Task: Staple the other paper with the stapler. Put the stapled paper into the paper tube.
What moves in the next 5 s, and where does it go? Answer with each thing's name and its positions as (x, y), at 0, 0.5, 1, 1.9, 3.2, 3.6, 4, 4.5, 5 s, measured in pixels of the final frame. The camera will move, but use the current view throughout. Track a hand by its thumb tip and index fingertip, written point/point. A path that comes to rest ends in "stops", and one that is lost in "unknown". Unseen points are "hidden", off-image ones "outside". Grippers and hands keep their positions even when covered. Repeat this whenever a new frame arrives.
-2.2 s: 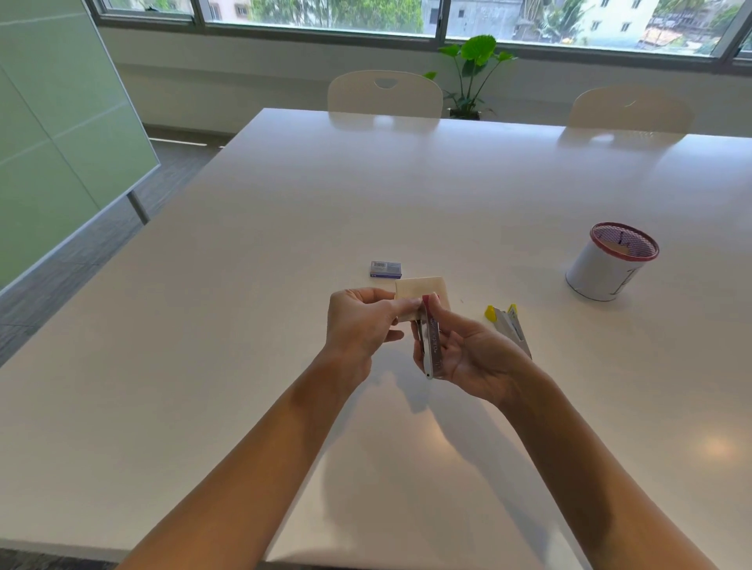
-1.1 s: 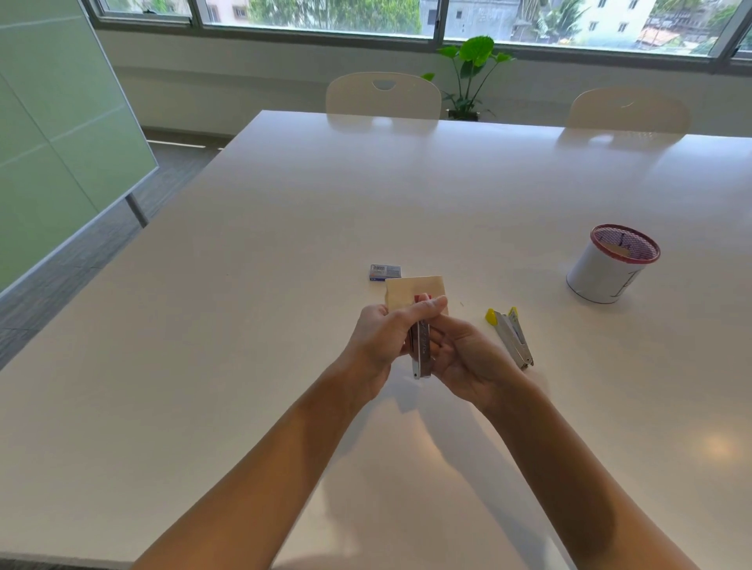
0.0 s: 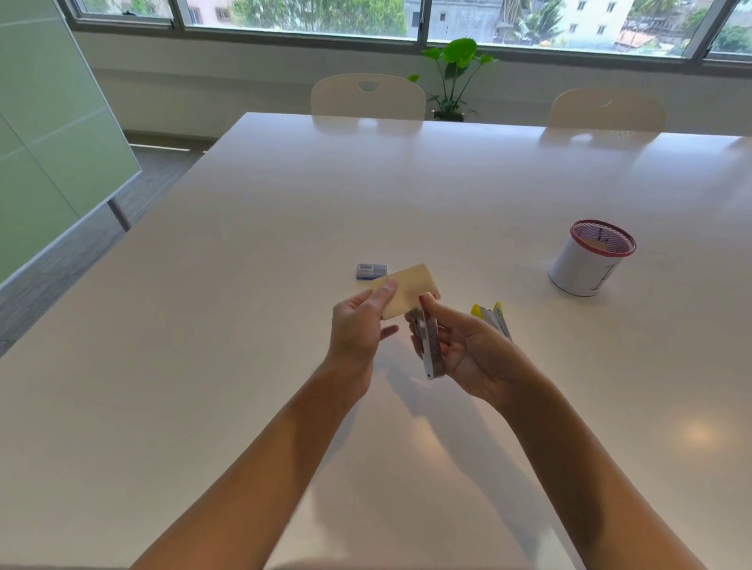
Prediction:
red and silver stapler: (430, 338) (525, 325) (545, 339) stops
tan folded paper: (407, 289) (397, 296) (400, 300) (397, 294) (397, 312) (400, 315) (404, 318) stops
left hand: (391, 282)/(404, 286) (393, 300)/(393, 296) (399, 307)/(395, 302) (397, 309)/(392, 294) (390, 303)/(399, 304) (388, 306)/(400, 309) stops
right hand: (424, 299)/(409, 308) (519, 297)/(514, 301) (527, 312)/(547, 330) (423, 322)/(413, 283) (408, 309)/(407, 310) (413, 310)/(410, 312) (405, 308)/(404, 313) (404, 311)/(406, 326) (409, 309)/(404, 319)

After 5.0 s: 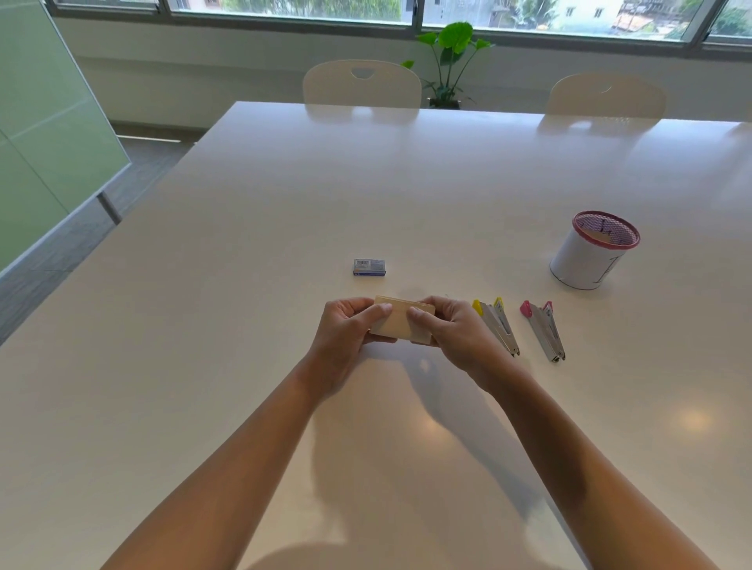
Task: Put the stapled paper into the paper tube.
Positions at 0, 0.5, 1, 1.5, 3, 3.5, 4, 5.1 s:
tan folded paper: (403, 320) (401, 320) (403, 319) (399, 323) (599, 229) (604, 236) stops
left hand: (390, 305)/(400, 311) (394, 311)/(401, 308) (394, 309)/(400, 310) (389, 310)/(392, 310) (405, 285)/(415, 283) (420, 297)/(423, 293) (430, 307)/(431, 300) (428, 304)/(429, 300)
right hand: (408, 306)/(403, 316) (408, 307)/(403, 313) (412, 306)/(410, 297) (413, 316)/(409, 311) (606, 218)/(602, 205) (511, 238)/(507, 232) (449, 290)/(451, 289) (466, 286)/(471, 275)

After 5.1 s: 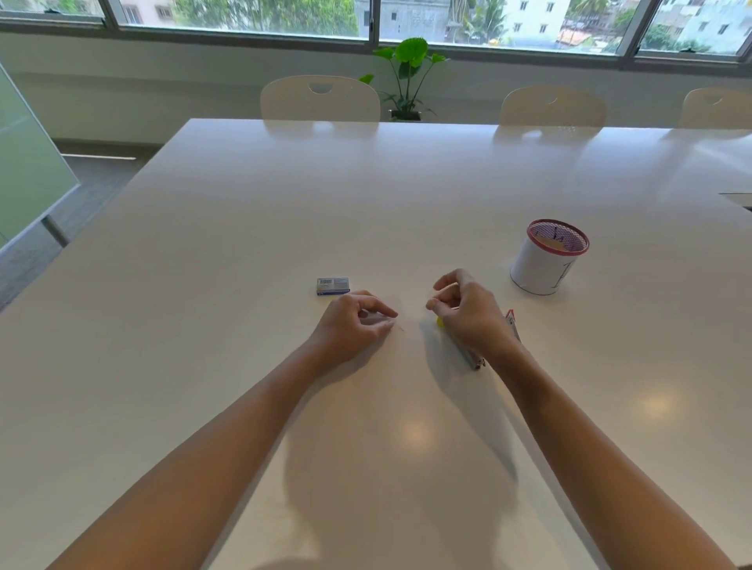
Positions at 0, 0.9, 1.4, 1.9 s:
left hand: (393, 321)/(395, 317) (408, 329)/(405, 331) (457, 293)/(460, 292) (547, 230)/(548, 218)
right hand: (429, 300)/(434, 289) (435, 300)/(441, 292) (501, 272)/(506, 266) (570, 233)/(576, 224)

